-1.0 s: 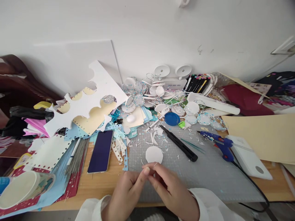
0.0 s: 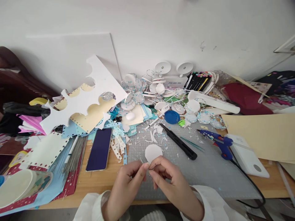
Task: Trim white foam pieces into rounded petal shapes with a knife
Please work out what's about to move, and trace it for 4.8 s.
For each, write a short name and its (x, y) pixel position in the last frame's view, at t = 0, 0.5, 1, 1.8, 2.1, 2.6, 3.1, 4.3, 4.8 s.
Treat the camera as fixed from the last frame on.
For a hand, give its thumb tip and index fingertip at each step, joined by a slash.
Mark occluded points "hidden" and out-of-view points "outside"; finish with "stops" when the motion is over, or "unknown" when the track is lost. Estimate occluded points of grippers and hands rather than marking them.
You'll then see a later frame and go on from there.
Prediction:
thin white craft wire: (148, 169) (149, 168) (150, 169) (148, 170) (151, 166) (154, 165) (154, 166) (154, 168) (153, 165)
left hand: (148, 164)/(142, 182) (150, 164)/(145, 181) (148, 164)/(144, 181) (149, 165)/(143, 180) (148, 172)/(151, 166) (146, 170)/(156, 165) (151, 176)/(151, 175) (151, 173)/(156, 173) (152, 169)/(153, 168)
right hand: (150, 170)/(149, 172) (150, 170)/(149, 174) (152, 170)/(151, 173) (157, 175)/(149, 176) (159, 167)/(155, 170) (156, 166)/(155, 172) (159, 167)/(160, 172) (158, 160)/(157, 169) (157, 164)/(154, 167)

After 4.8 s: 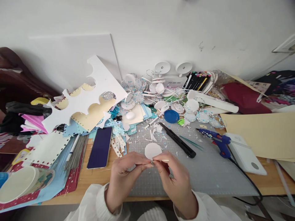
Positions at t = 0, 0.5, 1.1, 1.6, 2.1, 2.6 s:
thin white craft wire: (152, 161) (154, 172) (153, 175) (152, 163) (153, 175) (153, 172)
left hand: (151, 166)/(152, 164) (155, 181)/(157, 173) (153, 172)/(149, 179) (148, 167)/(154, 164) (145, 174)/(151, 180) (146, 167)/(151, 170)
right hand: (156, 161)/(153, 164) (161, 171)/(157, 172) (163, 175)/(157, 178) (163, 164)/(160, 170) (169, 190)/(158, 176) (164, 180)/(162, 179)

